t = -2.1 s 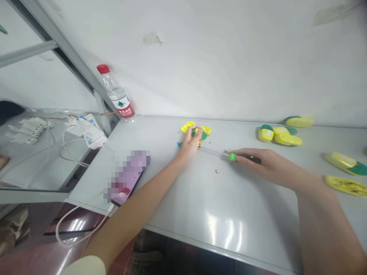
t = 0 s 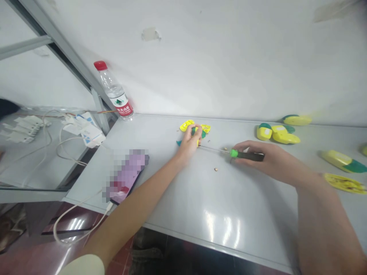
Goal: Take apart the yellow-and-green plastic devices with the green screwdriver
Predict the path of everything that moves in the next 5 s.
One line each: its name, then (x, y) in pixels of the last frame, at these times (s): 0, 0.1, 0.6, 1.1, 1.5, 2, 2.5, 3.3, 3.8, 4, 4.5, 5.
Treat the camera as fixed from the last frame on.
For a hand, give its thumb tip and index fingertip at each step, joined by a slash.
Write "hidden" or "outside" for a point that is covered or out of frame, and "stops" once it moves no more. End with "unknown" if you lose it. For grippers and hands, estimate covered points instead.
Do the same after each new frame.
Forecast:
right hand: (234, 159)/(230, 153) (235, 157)/(229, 153) (238, 155)/(231, 154) (235, 156)/(228, 155) (236, 154)/(235, 162) (233, 156)/(248, 174) (234, 152)/(247, 173) (232, 160)/(229, 159) (234, 162)/(229, 158) (236, 162)/(230, 159) (236, 161)/(229, 156) (233, 162)/(234, 166)

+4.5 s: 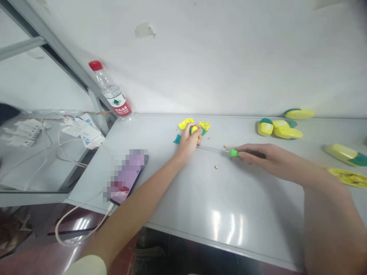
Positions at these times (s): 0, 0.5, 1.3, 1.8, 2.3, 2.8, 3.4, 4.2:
green-handled screwdriver: (233, 153) (233, 154) (235, 155) (241, 148) (252, 135) (228, 138) (236, 134) (243, 131)
yellow-and-green plastic device body: (195, 135) (195, 136) (195, 135) (195, 133) (201, 135) (213, 146) (216, 142) (221, 141)
left hand: (202, 129)/(199, 129) (203, 129)/(199, 129) (204, 129)/(200, 129) (207, 131)/(201, 129) (211, 137)/(209, 130) (220, 154)/(224, 135) (217, 144)/(219, 134) (216, 143)/(219, 138)
right hand: (235, 157)/(229, 153) (232, 159)/(234, 163) (238, 156)/(229, 155) (245, 146)/(235, 151) (242, 141)/(247, 145) (215, 151)/(230, 148) (222, 143)/(231, 142) (227, 139)/(231, 137)

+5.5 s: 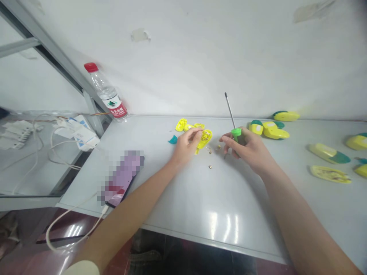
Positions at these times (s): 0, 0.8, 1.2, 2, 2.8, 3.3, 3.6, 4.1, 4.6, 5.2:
green-handled screwdriver: (236, 131) (219, 139) (219, 140) (225, 141) (225, 143) (227, 142) (225, 144) (227, 141) (225, 143) (226, 145)
yellow-and-green plastic device body: (205, 138) (185, 131) (185, 131) (188, 134) stops
left hand: (202, 131)/(203, 132) (182, 122)/(189, 123) (181, 123)/(191, 122) (189, 124)/(197, 129) (192, 124)/(197, 129) (191, 125)/(198, 128) (191, 126)/(197, 128) (191, 125)/(196, 131) (190, 125)/(196, 129) (189, 127)/(194, 134)
right hand: (221, 136)/(227, 140) (222, 140)/(217, 140) (222, 140)/(217, 140) (224, 145)/(228, 152) (224, 143)/(229, 153) (225, 146)/(228, 145) (225, 148)/(222, 147) (225, 146)/(226, 145) (225, 147)/(224, 147) (225, 149)/(223, 148)

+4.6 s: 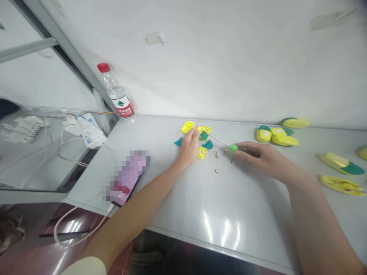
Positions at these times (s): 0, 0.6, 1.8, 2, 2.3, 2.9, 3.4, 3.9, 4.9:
left hand: (198, 127)/(204, 132) (197, 129)/(202, 137) stops

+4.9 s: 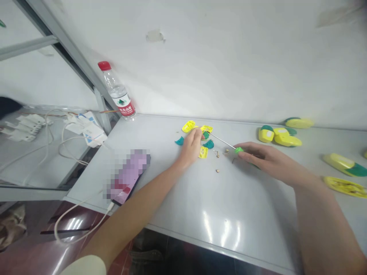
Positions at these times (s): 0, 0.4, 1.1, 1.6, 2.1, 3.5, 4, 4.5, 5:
green-handled screwdriver: (238, 150) (238, 151) (238, 150) (240, 152) (239, 151) (248, 136) (236, 138) (238, 138) (228, 147)
yellow-and-green plastic device body: (197, 137) (197, 136) (197, 137) (197, 136) (197, 136) (207, 135) (216, 143) (200, 136) (195, 134)
left hand: (200, 128)/(203, 139) (200, 127)/(203, 138) (200, 127)/(203, 139) (200, 128)/(203, 139) (200, 128)/(203, 138) (207, 132)/(213, 134) (218, 140)/(225, 139) (201, 127)/(207, 131) (195, 127)/(200, 125)
right hand: (237, 155)/(231, 150) (236, 155)/(231, 151) (236, 154)/(231, 150) (236, 156)/(231, 151) (237, 154)/(230, 150) (231, 142)/(238, 149) (219, 143)/(223, 146) (229, 140)/(232, 150) (226, 149)/(225, 155)

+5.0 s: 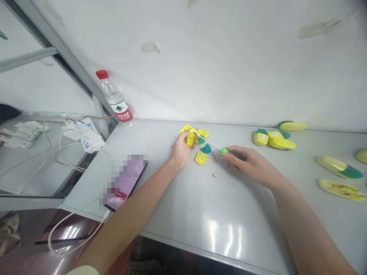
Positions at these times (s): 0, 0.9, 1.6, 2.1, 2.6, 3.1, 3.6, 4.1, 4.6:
green-handled screwdriver: (223, 151) (224, 156) (234, 149) (234, 152) (230, 155) stops
left hand: (191, 131)/(196, 129) (191, 130)/(196, 132) (199, 131)/(205, 135) (200, 131)/(205, 134) (198, 130)/(203, 132) (201, 130)/(206, 134) stops
right hand: (221, 154)/(221, 159) (223, 154)/(224, 170) (232, 152)/(233, 156) (231, 156)/(229, 153) (231, 157)/(232, 168) (229, 159)/(229, 165) (231, 158)/(231, 167) (231, 160)/(229, 158) (233, 160)/(226, 156)

